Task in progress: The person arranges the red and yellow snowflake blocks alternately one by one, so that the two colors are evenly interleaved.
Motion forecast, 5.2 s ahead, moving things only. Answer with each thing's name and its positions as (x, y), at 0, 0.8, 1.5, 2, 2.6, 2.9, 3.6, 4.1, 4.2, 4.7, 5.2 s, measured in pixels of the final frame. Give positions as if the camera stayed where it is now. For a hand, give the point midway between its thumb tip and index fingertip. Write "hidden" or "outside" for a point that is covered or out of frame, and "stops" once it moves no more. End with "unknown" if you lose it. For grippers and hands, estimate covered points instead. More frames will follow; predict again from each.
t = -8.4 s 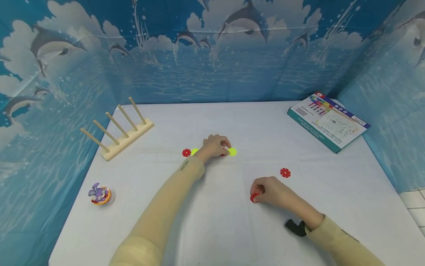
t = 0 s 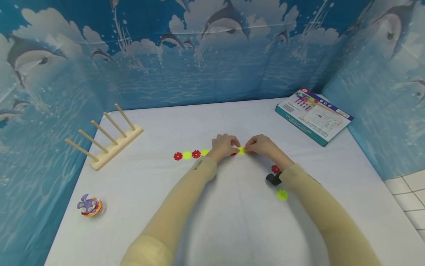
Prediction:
red snowflake block: (276, 169) (275, 168) (276, 169) (267, 162) (252, 150) stops
right hand: (253, 148) (278, 167) (281, 170) (273, 160) (259, 147) (257, 147) (258, 148) (258, 148) (258, 148) (259, 147) (275, 163)

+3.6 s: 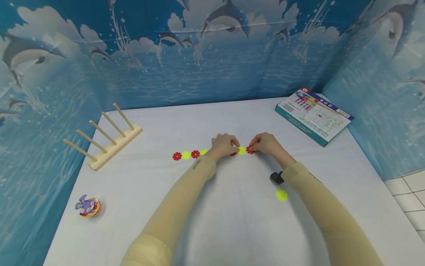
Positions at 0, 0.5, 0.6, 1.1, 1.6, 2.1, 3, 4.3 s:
yellow snowflake block: (282, 195) (282, 195) (282, 195) (282, 195) (282, 195) (282, 195) (277, 189) (259, 149)
left hand: (245, 149) (251, 149) stops
right hand: (257, 148) (258, 148) (258, 148) (258, 146) (275, 163) (286, 192) (283, 188) (268, 147)

